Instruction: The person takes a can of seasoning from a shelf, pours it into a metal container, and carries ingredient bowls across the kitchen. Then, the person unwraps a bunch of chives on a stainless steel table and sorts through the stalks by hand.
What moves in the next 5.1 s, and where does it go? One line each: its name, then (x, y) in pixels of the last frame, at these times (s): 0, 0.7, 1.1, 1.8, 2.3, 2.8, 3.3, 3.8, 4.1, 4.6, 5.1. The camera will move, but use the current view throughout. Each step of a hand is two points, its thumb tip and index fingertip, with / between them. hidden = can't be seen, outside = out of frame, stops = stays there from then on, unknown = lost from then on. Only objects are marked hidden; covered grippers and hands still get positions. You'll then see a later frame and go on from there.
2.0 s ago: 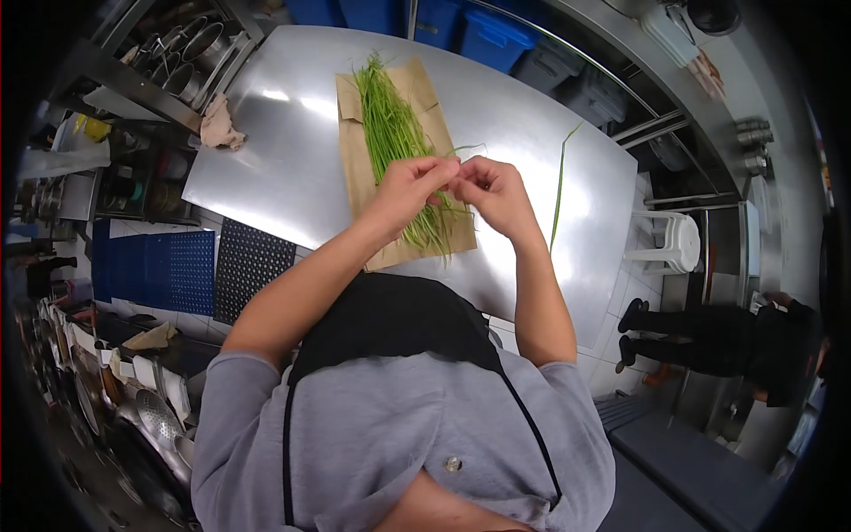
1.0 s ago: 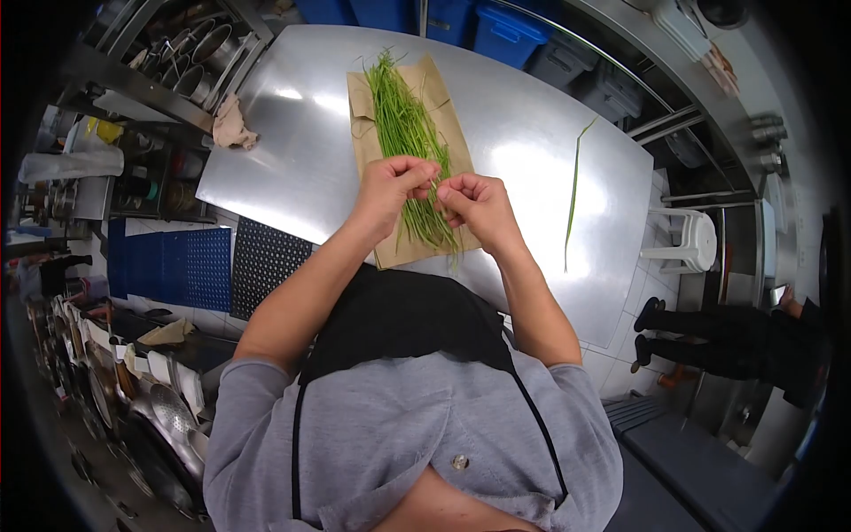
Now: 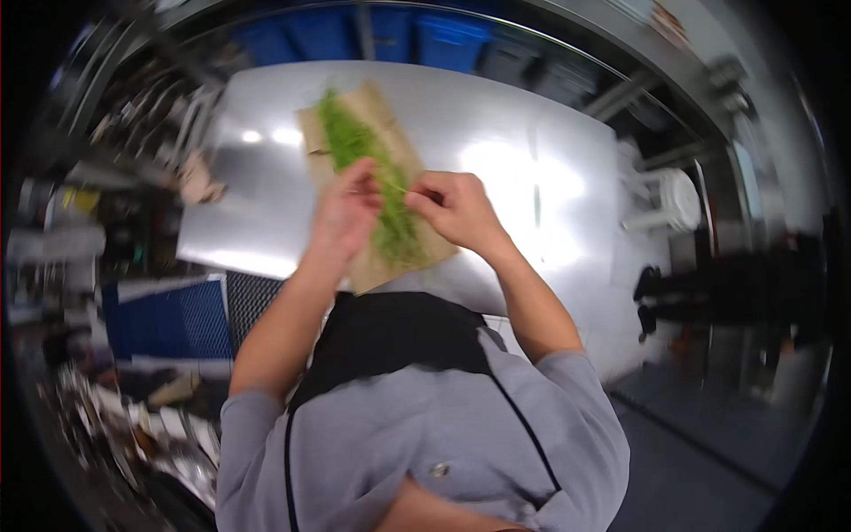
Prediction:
chive stalk: (386, 182) (550, 180) (514, 177) (514, 177) (514, 177) (514, 177) (514, 177) (514, 177) (514, 177) hidden hidden
chive stalk: hidden hidden hidden (381, 189) (376, 185) (374, 199) (387, 187) (380, 194) (400, 166) (526, 124) (532, 174)
left hand: (361, 165)/(371, 163) (479, 130)/(477, 124) (367, 186)/(371, 173) (380, 194)/(385, 196) (365, 177)/(367, 181) (368, 185)/(366, 178) (378, 222)/(376, 208) (384, 184)/(394, 186) (364, 147)/(371, 150) (269, 102)/(273, 101) (376, 182)/(371, 189)
right hand: (414, 195)/(419, 195) (541, 251)/(548, 260) (478, 221)/(480, 220) (390, 189)/(390, 189) (399, 199)/(402, 198) (380, 203)/(379, 208) (399, 180)/(396, 183) (401, 205)/(403, 206) (462, 203)/(462, 199) (550, 160)/(551, 157) (546, 224)/(549, 222)

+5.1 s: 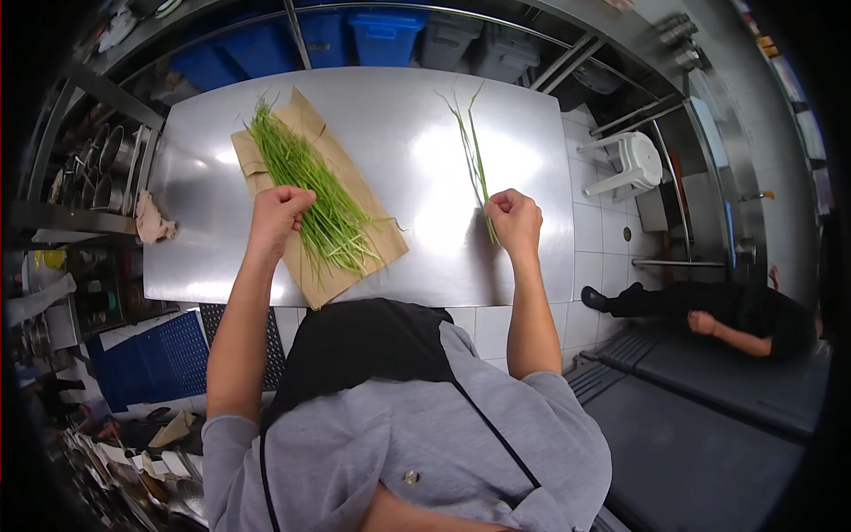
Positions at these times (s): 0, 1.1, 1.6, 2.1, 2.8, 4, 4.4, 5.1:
chive stalk: hidden hidden hidden (295, 200) (295, 204) (265, 194) (290, 204) (318, 211)
left hand: (312, 194)/(308, 201) (309, 212)/(306, 208) (296, 235)/(293, 221) (284, 182)/(290, 190) (289, 183)/(298, 184) (264, 189)/(269, 185) (294, 190)/(292, 192) (234, 141)/(234, 145)
right hand: (492, 205)/(496, 203) (434, 156)/(433, 159) (318, 206)/(331, 200) (323, 217)/(325, 212) (318, 221)/(318, 217) (334, 195)/(344, 194) (323, 227)/(327, 228) (392, 270)/(389, 270)

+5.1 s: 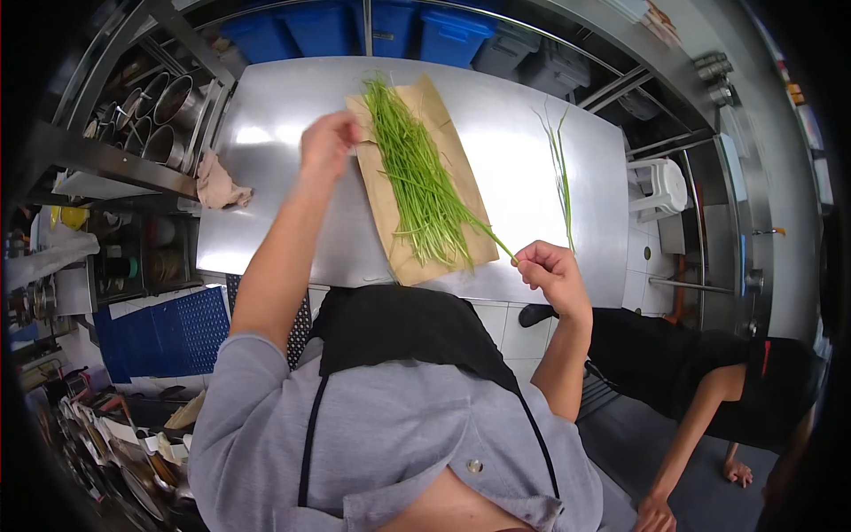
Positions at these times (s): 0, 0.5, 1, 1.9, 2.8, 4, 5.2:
chive stalk: (452, 202) (435, 205) (463, 183) (618, 98) hidden hidden hidden
chive stalk: hidden hidden hidden hidden (413, 212) (440, 197) hidden
left hand: (347, 114)/(346, 118) (443, 206)/(452, 217) (386, 126)/(392, 132) (396, 164)/(387, 177) (398, 207)/(392, 203) (304, 119)/(307, 127) (400, 208)/(408, 195)
right hand: (520, 265)/(516, 265) (493, 256)/(490, 255) (561, 264)/(559, 263) (623, 169)/(618, 167) (432, 237)/(438, 232) (502, 251)/(503, 253) (428, 229)/(438, 233)

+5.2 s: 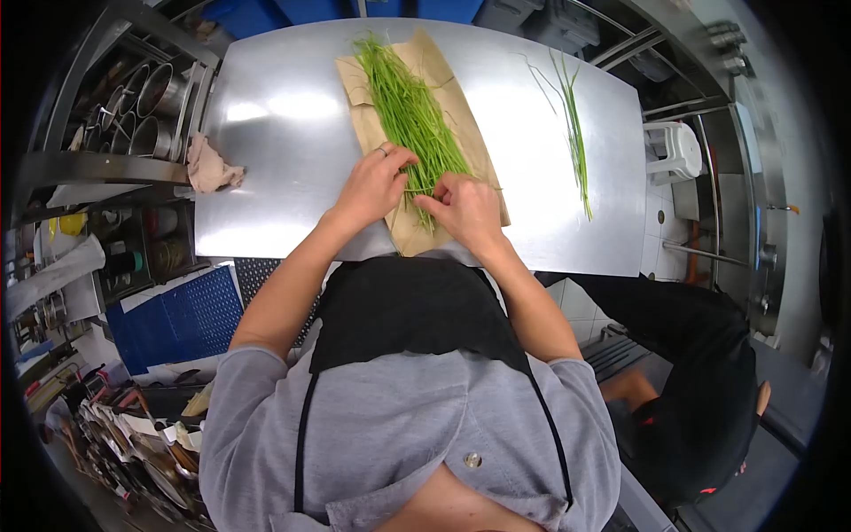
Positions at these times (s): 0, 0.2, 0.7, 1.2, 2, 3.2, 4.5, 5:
chive stalk: hidden (414, 189) (429, 165) (420, 171) (427, 158) (396, 133) (462, 110) (488, 92)
left hand: (402, 174)/(411, 159) (401, 177)/(404, 164) (431, 161)/(437, 166) (417, 145)/(422, 150) (421, 148)/(427, 150) (371, 109)/(373, 114) (454, 156)/(461, 141) (478, 176)/(479, 187)
right hand: (433, 195)/(444, 199) (444, 183)/(449, 187) (447, 184)/(443, 175) (436, 183)/(436, 176) (450, 166)/(448, 168) (481, 197)/(484, 203) (490, 154)/(486, 154) (502, 147)/(499, 144)

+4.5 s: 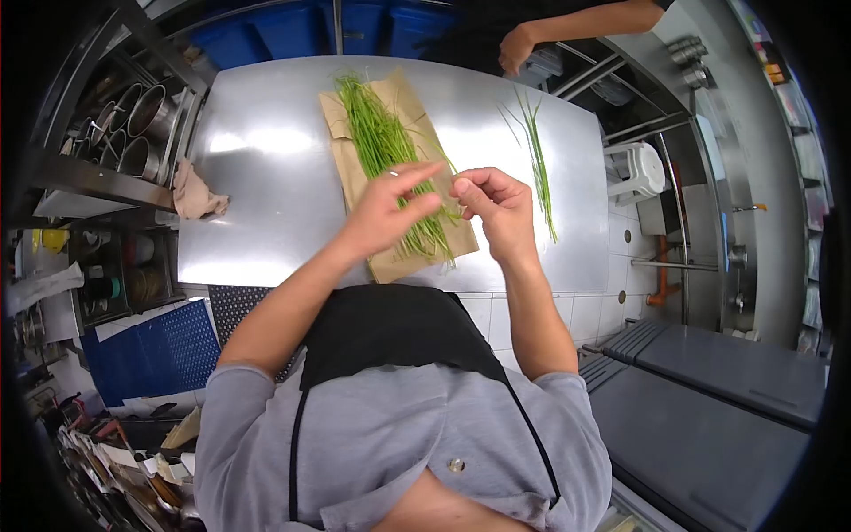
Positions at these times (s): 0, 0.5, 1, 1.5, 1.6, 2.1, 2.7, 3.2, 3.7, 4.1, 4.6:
chive stalk: (436, 144) (459, 127) (532, 158) hidden hidden hidden hidden hidden hidden hidden hidden
chive stalk: hidden hidden hidden hidden (386, 222) (400, 217) (391, 204) (396, 199) (407, 190) (442, 184) (534, 161)
left hand: (429, 186)/(435, 172) (450, 204)/(451, 214) (366, 167)/(372, 175) (373, 174)/(371, 173) (371, 181)/(368, 181) (387, 205)/(384, 206) (396, 205)/(391, 208) (395, 182)/(390, 187) (337, 129)/(337, 134) (272, 134)/(271, 137) (351, 167)/(350, 172)
right hand: (461, 183)/(457, 183) (472, 176)/(469, 173) (554, 200)/(556, 199) (428, 223)/(428, 221) (409, 232)/(414, 231) (425, 225)/(428, 228) (435, 213)/(442, 215) (423, 229)/(424, 233) (487, 242)/(487, 243) (531, 230)/(531, 231) (555, 203)/(557, 203)

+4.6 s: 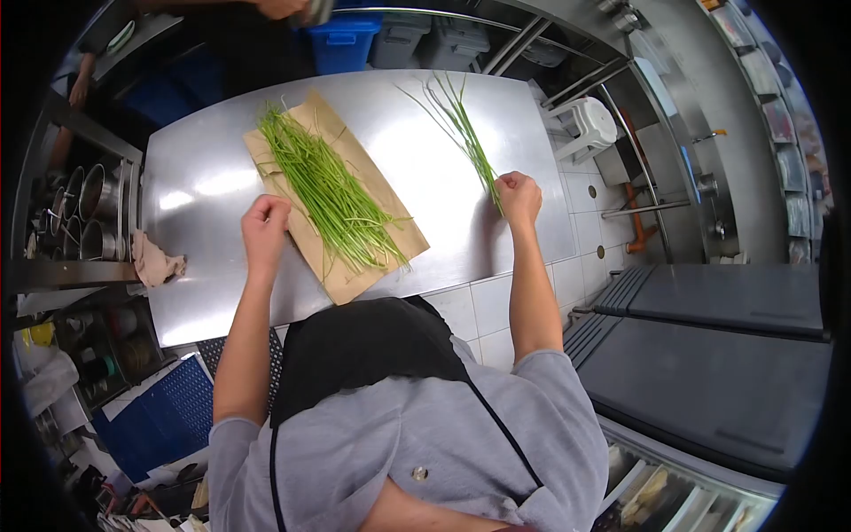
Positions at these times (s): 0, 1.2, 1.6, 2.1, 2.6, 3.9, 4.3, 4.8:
chive stalk: hidden hidden hidden hidden hidden (299, 218) (316, 217) (327, 217)
left hand: (284, 201)/(285, 205) (308, 237)/(311, 226) (307, 244)/(313, 232) (318, 253)/(318, 246) (325, 252)/(327, 240) (313, 252)/(311, 248) (325, 225)/(326, 227) (336, 204)/(336, 211)
right hand: (499, 181)/(502, 180) (341, 245)/(347, 239) (372, 238)/(374, 234) (356, 257)/(365, 258) (351, 253)/(352, 247) (332, 230)/(339, 228) (335, 223)/(337, 223) (355, 237)/(362, 240)

